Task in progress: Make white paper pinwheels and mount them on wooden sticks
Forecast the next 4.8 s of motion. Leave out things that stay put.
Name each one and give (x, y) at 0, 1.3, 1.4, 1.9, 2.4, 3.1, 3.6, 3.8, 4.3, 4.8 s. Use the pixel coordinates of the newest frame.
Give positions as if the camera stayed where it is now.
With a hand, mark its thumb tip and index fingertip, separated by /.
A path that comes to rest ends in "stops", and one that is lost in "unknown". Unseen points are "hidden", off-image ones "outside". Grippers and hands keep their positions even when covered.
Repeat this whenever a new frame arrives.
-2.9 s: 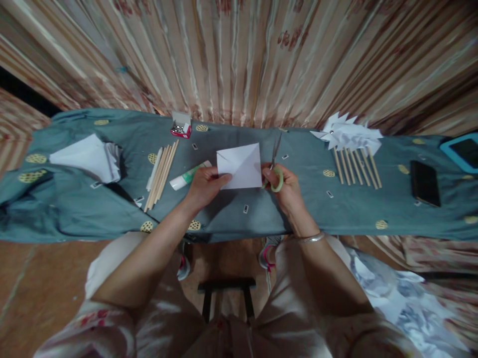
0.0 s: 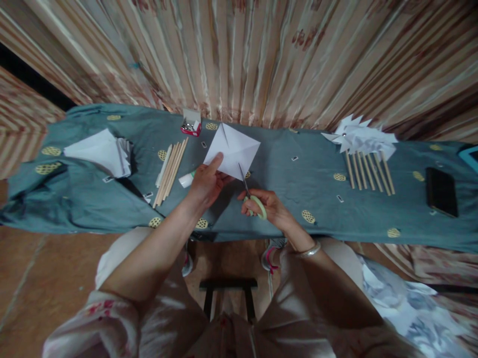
white paper square: (233, 152) (235, 155) (235, 155) (233, 155) (234, 155) (233, 155) (231, 152) (224, 146) (235, 157) (252, 177)
green-handled scissors: (248, 193) (248, 191) (248, 191) (248, 191) (247, 191) (247, 191) (248, 194) (247, 198) (269, 181) (290, 168)
left hand: (221, 155)/(227, 156) (224, 159)/(230, 157) (223, 160)/(229, 157) (224, 158)/(228, 156) (225, 158)/(229, 157) (225, 157)/(229, 157) (222, 152)/(225, 153) (217, 148)/(219, 148) (226, 157)/(229, 158) (250, 174)/(245, 177)
right hand: (243, 202)/(240, 202) (239, 206)/(240, 200) (239, 206)/(240, 200) (239, 205)/(240, 200) (238, 205)/(240, 200) (237, 204)/(240, 199) (238, 208)/(240, 204) (239, 210)/(240, 206) (260, 181)/(259, 185) (270, 176)/(276, 173)

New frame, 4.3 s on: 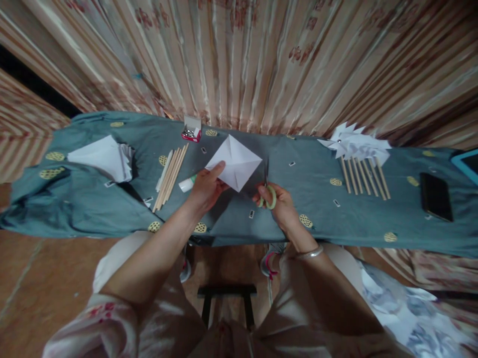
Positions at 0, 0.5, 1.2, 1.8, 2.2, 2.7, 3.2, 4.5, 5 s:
white paper square: (234, 163) (250, 182) (254, 189) (262, 185) (265, 182) (259, 173) (251, 169) (230, 154) (234, 157)
green-handled scissors: (267, 186) (287, 174) (290, 174) (299, 171) (303, 169) (297, 170) (286, 173) (259, 189) (252, 201)
left hand: (225, 163)/(228, 163) (248, 179)/(244, 182) (249, 190)/(246, 191) (246, 187)/(241, 189) (242, 183)/(238, 185) (257, 186)/(255, 191) (247, 182)/(244, 182) (238, 164)/(232, 164) (241, 167)/(235, 166)
right hand: (258, 186)/(257, 189) (268, 181)/(274, 178) (271, 182)/(278, 177) (278, 180)/(286, 175) (282, 179)/(290, 173) (277, 176)/(284, 173) (267, 180)/(274, 175) (248, 194)/(248, 194) (246, 208)/(242, 209)

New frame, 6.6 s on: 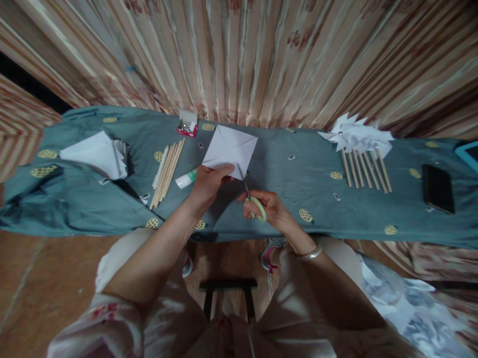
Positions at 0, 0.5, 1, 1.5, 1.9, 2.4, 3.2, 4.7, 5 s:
white paper square: (231, 152) (230, 151) (232, 153) (234, 155) (235, 155) (234, 157) (234, 157) (243, 179) (247, 192)
green-handled scissors: (248, 195) (248, 195) (248, 193) (249, 193) (249, 192) (249, 192) (248, 193) (275, 187) (279, 185)
left hand: (239, 166)/(232, 165) (237, 166)/(232, 166) (239, 168)/(233, 166) (239, 170)/(235, 168) (242, 170)/(235, 170) (241, 171)/(235, 169) (240, 171)/(235, 170) (244, 193)/(238, 194) (248, 201)/(244, 194)
right hand: (241, 205)/(242, 206) (240, 210)/(242, 205) (239, 209)/(241, 203) (240, 207)/(242, 202) (239, 207)/(241, 202) (239, 206)/(241, 202) (238, 206)/(241, 203) (278, 196)/(281, 180) (283, 194)/(283, 184)

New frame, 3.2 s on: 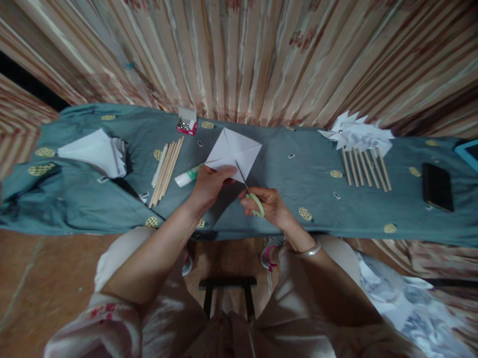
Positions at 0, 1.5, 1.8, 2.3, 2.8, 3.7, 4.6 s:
white paper square: (234, 155) (243, 178) (247, 191) (246, 192) stops
green-handled scissors: (248, 191) (275, 186) (278, 183) (283, 183) stops
green and white glue stick: (189, 176) (189, 176) (189, 176) (189, 176) (189, 176) (189, 176) (198, 170)
wooden stick: hidden hidden hidden hidden hidden (175, 168) (175, 154)
left hand: (240, 169)/(234, 168) (244, 191)/(238, 193) (248, 200)/(244, 193) (237, 199)/(246, 196) (238, 203)/(243, 196) (224, 205)/(229, 193) (191, 181)/(190, 173)
right hand: (238, 204)/(241, 202) (278, 194)/(281, 178) (283, 192)/(283, 182) (259, 192)/(250, 189) (259, 199)/(249, 197) (281, 200)/(268, 199) (261, 193)/(247, 191)

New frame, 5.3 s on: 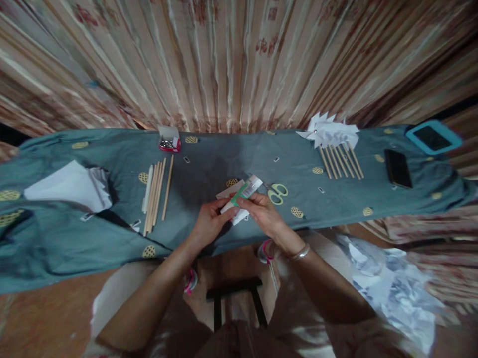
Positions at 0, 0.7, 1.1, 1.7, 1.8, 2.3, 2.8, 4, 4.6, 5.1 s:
green and white glue stick: (243, 193) (259, 182) (268, 176) (262, 183) (263, 182) (256, 184) (252, 184) (244, 185) (246, 190) (250, 187)
left hand: (242, 208)/(242, 205) (211, 193)/(215, 181) (228, 208)/(236, 202) (240, 223)/(244, 210) (240, 223)/(244, 210) (241, 223)/(245, 211) (241, 224)/(246, 211) stops
right hand: (236, 200)/(233, 198) (260, 172)/(251, 184) (261, 178)/(257, 179) (258, 185)/(260, 194) (255, 187)/(258, 193) (245, 196)/(252, 197) (241, 198)/(249, 197) (234, 199)/(245, 200) (237, 204)/(246, 204) (241, 202)/(249, 202)

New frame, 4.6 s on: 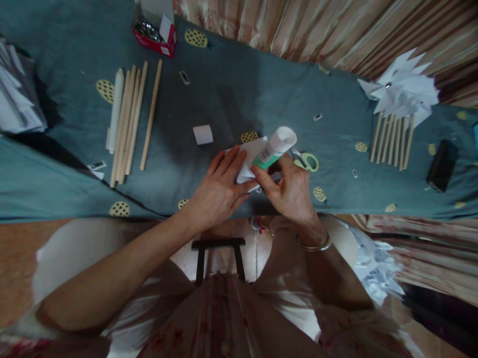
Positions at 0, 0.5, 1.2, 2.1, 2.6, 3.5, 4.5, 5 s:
white paper square: (249, 162) (249, 164) (249, 163) (248, 162) (250, 162) (249, 162) (256, 164) (260, 167)
green and white glue stick: (273, 149) (281, 147) (279, 140) (271, 148) (279, 148) (278, 138) (304, 138) (301, 131)
left hand: (248, 195)/(257, 183) (248, 195)/(257, 184) (248, 195)/(257, 183) (248, 195)/(256, 184) (247, 195)/(257, 183) (248, 194)/(258, 183) (244, 193)/(256, 184) (214, 145)/(213, 112)
right hand: (253, 167)/(263, 170) (258, 166)/(268, 168) (257, 159)/(268, 163) (250, 168)/(261, 169) (257, 168)/(268, 170) (256, 159)/(268, 164) (276, 154)/(282, 161) (298, 126)/(281, 142)

